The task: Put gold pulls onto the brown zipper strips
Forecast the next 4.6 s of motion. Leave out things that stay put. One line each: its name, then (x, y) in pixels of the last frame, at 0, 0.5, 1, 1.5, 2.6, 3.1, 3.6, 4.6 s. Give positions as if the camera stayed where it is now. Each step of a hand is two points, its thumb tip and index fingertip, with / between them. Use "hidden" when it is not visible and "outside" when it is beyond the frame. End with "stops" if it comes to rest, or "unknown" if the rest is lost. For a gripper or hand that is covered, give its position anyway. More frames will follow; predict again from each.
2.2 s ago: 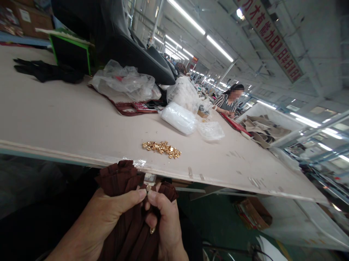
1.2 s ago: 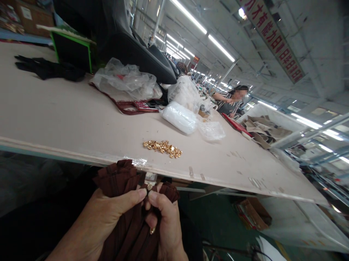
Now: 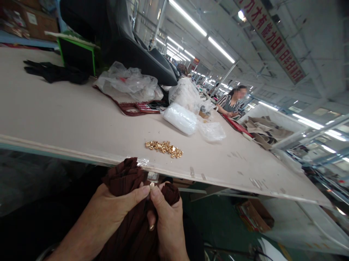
bundle of brown zipper strips: (134, 210) (135, 210) (136, 210) (132, 207) (124, 228) (125, 226) (129, 227) (121, 232)
gold zipper pull: hidden hidden hidden hidden (147, 204) (148, 196) (150, 195) (152, 185)
left hand: (152, 184)/(147, 180) (152, 182)/(147, 182) (154, 177)/(150, 169) (154, 198)/(144, 209) (149, 209)/(144, 212) (149, 197)/(142, 209) (151, 206)/(146, 210) (146, 204)/(137, 200)
right hand: (154, 186)/(152, 202) (155, 182)/(157, 197) (161, 155)/(164, 165) (169, 166)/(176, 176) (149, 203)/(144, 206) (151, 198)/(145, 196) (151, 196)/(154, 192) (145, 227)/(139, 228)

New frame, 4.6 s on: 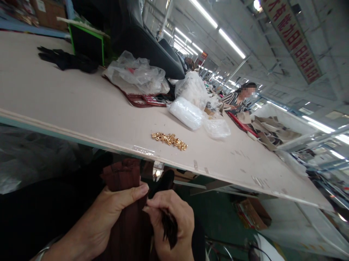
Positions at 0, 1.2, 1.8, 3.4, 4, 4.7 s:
bundle of brown zipper strips: (130, 210) (139, 198) (141, 197) (140, 198) (143, 197) (145, 196)
left hand: (152, 188)/(144, 186) (159, 178)/(156, 180) (158, 175)/(151, 175) (154, 173)/(146, 172) (157, 169)/(150, 168) (161, 167)/(155, 165)
right hand: (151, 209)/(146, 208) (159, 179)/(162, 189) (158, 176)/(160, 185) (158, 179)/(160, 189) (161, 174)/(161, 183) (174, 145)/(174, 156)

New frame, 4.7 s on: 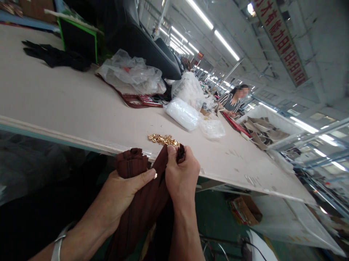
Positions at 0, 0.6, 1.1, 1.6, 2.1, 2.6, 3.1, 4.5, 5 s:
bundle of brown zipper strips: (142, 199) (130, 197) (122, 201) (127, 218) (127, 214) (127, 214) (134, 215) (133, 227) (135, 228)
gold zipper pull: (156, 175) (167, 189) hidden hidden hidden hidden hidden hidden hidden
gold zipper pull: hidden hidden hidden (150, 192) (150, 187) (151, 180) (154, 176) stops
left hand: (158, 170)/(152, 167) (154, 184)/(145, 190) (144, 184)/(138, 185) (150, 190)/(149, 200) (153, 186)/(148, 190) (151, 187)/(146, 186) (153, 198)/(147, 202) (147, 208)/(150, 199) (150, 202)/(148, 186)
right hand: (171, 147)/(171, 159) (156, 158)/(162, 161) (149, 140)/(153, 148) (152, 187)/(149, 191) (151, 185)/(147, 185) (155, 186)/(149, 178) (167, 179)/(163, 175) (153, 202)/(153, 204) (155, 199)/(151, 201)

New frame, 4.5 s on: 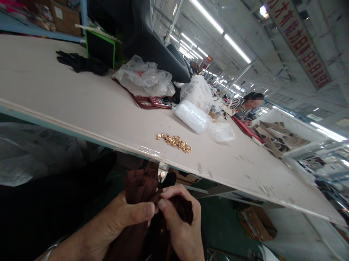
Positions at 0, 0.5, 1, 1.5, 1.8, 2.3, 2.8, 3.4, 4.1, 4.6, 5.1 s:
bundle of brown zipper strips: (142, 221) (143, 222) (142, 223) (138, 218) (133, 210) (140, 208) (145, 197) (146, 197) (148, 196) (147, 197) (143, 196)
left hand: (156, 203)/(158, 196) (158, 199)/(156, 184) (160, 203)/(152, 187) (157, 188)/(148, 184) (158, 187)/(147, 182) (158, 185)/(153, 182) (165, 184)/(166, 182) (167, 182)/(161, 186) (165, 175)/(158, 165) (165, 174)/(160, 169) (163, 171)/(161, 167)
right hand: (161, 199)/(161, 202) (163, 197)/(159, 198) (163, 195)/(160, 199) (158, 195)/(157, 200) (157, 211)/(150, 210) (166, 186)/(161, 192) (167, 179)/(167, 190) (166, 176)/(163, 190) (166, 174)/(165, 183) (165, 176)/(163, 187) (166, 166)/(166, 176)

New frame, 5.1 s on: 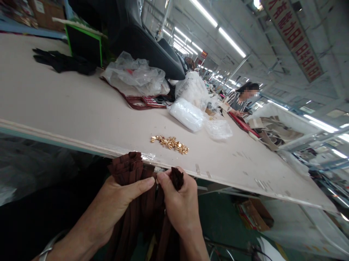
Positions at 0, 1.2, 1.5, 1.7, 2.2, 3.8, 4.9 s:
bundle of brown zipper strips: (137, 207) (133, 198) (125, 208) (123, 214) (134, 216) (132, 226) (134, 213)
gold zipper pull: hidden hidden hidden (155, 172) (155, 190) (158, 180) (158, 180)
left hand: (158, 177)/(156, 172) (151, 192)/(148, 191) (146, 189)/(140, 197) (147, 189)/(143, 197) (154, 194)/(150, 197) (148, 204)/(141, 192) (155, 188)/(145, 188)
right hand: (161, 171)/(161, 182) (150, 142)/(151, 145) (156, 145)/(157, 154) (157, 174)/(153, 180) (158, 196)/(153, 195) (152, 208)/(154, 211) (163, 189)/(164, 200)

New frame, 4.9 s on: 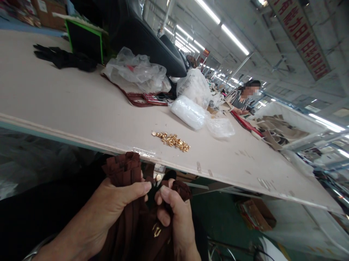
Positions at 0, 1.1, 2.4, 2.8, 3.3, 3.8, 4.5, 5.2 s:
bundle of brown zipper strips: (134, 210) (140, 203) (145, 198) (145, 198) (137, 191) (137, 204) (127, 216) (135, 209)
gold zipper pull: (158, 178) (158, 178) (174, 196) (171, 191) hidden hidden hidden hidden
gold zipper pull: hidden hidden hidden hidden (177, 147) (167, 172) (155, 190) (156, 173)
right hand: (163, 186)/(165, 198) (160, 181)/(160, 193) (164, 157)/(169, 169) (163, 167)/(170, 170) (178, 149)/(178, 153) (170, 173)/(166, 172) (159, 197)/(153, 189) (158, 173)/(156, 180)

